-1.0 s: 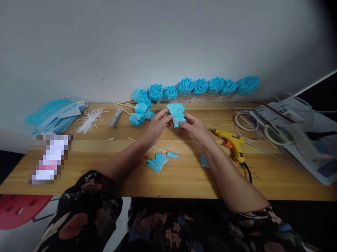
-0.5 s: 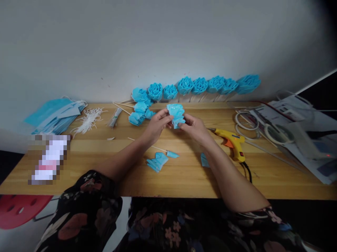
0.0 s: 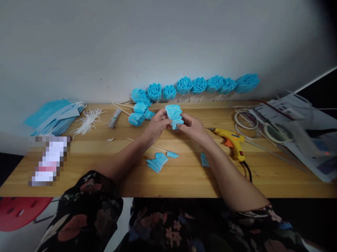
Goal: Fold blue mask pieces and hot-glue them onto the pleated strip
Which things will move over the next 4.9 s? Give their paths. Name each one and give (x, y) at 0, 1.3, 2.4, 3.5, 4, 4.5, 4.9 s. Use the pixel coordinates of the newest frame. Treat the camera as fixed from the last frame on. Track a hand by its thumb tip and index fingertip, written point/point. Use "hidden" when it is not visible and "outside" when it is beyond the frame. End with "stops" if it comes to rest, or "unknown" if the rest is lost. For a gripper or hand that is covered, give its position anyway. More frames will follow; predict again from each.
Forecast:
pleated blue mask strip: (174, 115) (175, 111) (169, 115) stops
left hand: (176, 120)/(172, 113) (177, 119)/(176, 108) (174, 122)/(167, 111) (171, 122)/(165, 111) (170, 120)/(163, 109) (168, 119)/(165, 111) (170, 124)/(165, 111)
right hand: (175, 126)/(173, 121) (181, 117)/(175, 111) (175, 124)/(171, 114) (179, 118)/(172, 111) (173, 127)/(168, 119) (172, 127)/(169, 124) (176, 123)/(170, 114)

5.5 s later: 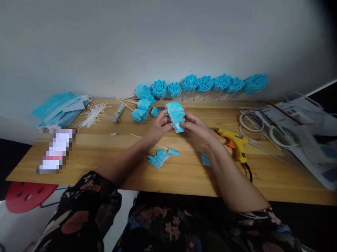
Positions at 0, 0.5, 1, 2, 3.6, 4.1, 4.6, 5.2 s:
pleated blue mask strip: (176, 115) (177, 117) (171, 112) (172, 112) (180, 120) (165, 124) (176, 110) (171, 111)
left hand: (177, 123)/(174, 113) (178, 126)/(176, 114) (172, 120)/(169, 107) (174, 121)/(170, 106) (167, 110)/(174, 120) (153, 97)/(154, 104) (168, 89)/(166, 92) (161, 87)/(162, 80)
right hand: (178, 123)/(174, 115) (178, 127)/(175, 123) (180, 121)/(175, 110) (180, 119)/(175, 111) (188, 119)/(181, 110) (182, 133)/(172, 124) (180, 124)/(179, 124) (180, 127)/(173, 122)

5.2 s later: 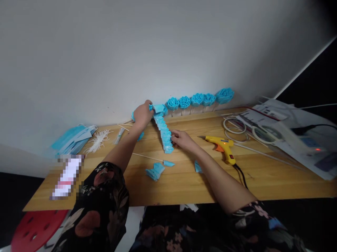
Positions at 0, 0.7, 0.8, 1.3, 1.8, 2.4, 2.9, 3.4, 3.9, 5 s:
small folded blue mask piece: (198, 167) (198, 167) (198, 167) (198, 167) (198, 167) (198, 167) (198, 167) (198, 167) (198, 167) (165, 141)
left hand: (151, 110)/(151, 105) (157, 115)/(154, 117) (157, 115)/(154, 117) (153, 117)/(154, 118) (153, 120)/(155, 122) (151, 106)/(154, 106) (154, 106)/(156, 107) (156, 108)/(158, 104) (153, 115)/(156, 104) (156, 139)/(152, 145)
right hand: (172, 140)/(166, 137) (175, 126)/(173, 116) (171, 122)/(169, 110) (163, 110)/(165, 111) (160, 112)/(161, 106) (162, 112)/(160, 106) (186, 107)/(184, 103) (213, 129)/(208, 125) (209, 153)/(209, 154) (167, 141)/(165, 134)

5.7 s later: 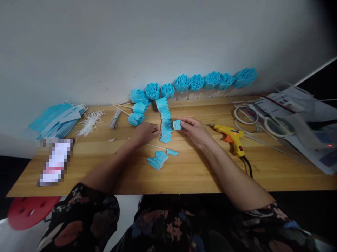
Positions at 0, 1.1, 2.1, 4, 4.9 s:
pleated blue mask strip: (165, 119) (170, 113) (167, 116) stops
small folded blue mask piece: (177, 125) (172, 124) (187, 116) (174, 131) (174, 131)
yellow hot glue gun: (231, 135) (231, 135) (231, 135) (231, 135) (253, 111)
left hand: (159, 131)/(157, 135) (170, 126)/(167, 136) (172, 122)/(172, 124) (171, 118)/(169, 121) (170, 116)/(167, 119)
right hand: (178, 122)/(177, 119) (177, 120)/(173, 116) (187, 115)/(189, 109) (251, 140)/(246, 145) (235, 121)/(227, 117)

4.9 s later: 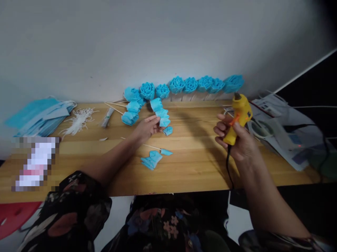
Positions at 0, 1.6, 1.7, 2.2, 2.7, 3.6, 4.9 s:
pleated blue mask strip: (161, 113) (160, 102) (160, 101) (164, 104) stops
yellow hot glue gun: (240, 113) (186, 117) (189, 117) (187, 118) (187, 118) (188, 117) (196, 113)
left hand: (164, 117)/(162, 119) (158, 102)/(157, 105) (159, 103)/(157, 105) (162, 105)/(161, 108) (163, 105)/(161, 109) (162, 105)/(160, 108) (162, 103)/(159, 106)
right hand: (225, 122)/(217, 119) (183, 122)/(180, 122) (184, 124)/(180, 123) (183, 125)/(180, 115) (183, 125)/(179, 116) (184, 124)/(181, 115) (192, 115)/(190, 121)

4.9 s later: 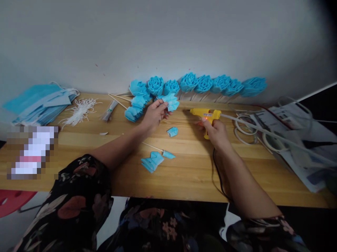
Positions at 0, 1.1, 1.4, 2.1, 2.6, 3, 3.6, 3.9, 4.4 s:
pleated blue mask strip: (170, 102) (172, 102) (172, 103) (176, 105) (178, 105) (179, 105) (182, 107) stops
small folded blue mask piece: (173, 132) (173, 132) (173, 132) (179, 122) (181, 119) stops
yellow hot glue gun: (207, 116) (207, 120) (221, 122) stops
left hand: (171, 101)/(167, 103) (171, 101)/(167, 104) (172, 102)/(168, 104) (174, 107)/(172, 105) (178, 109)/(177, 105) (178, 110)/(177, 106) (183, 110)/(179, 108) (180, 115)/(178, 107) (181, 116)/(179, 108)
right hand: (201, 117)/(197, 124) (205, 120)/(208, 124) (179, 126)/(176, 127) (186, 120)/(187, 119) (187, 118)/(189, 115) (188, 118)/(189, 115) (189, 117)/(189, 116) (189, 117)/(190, 116) (183, 118)/(187, 105)

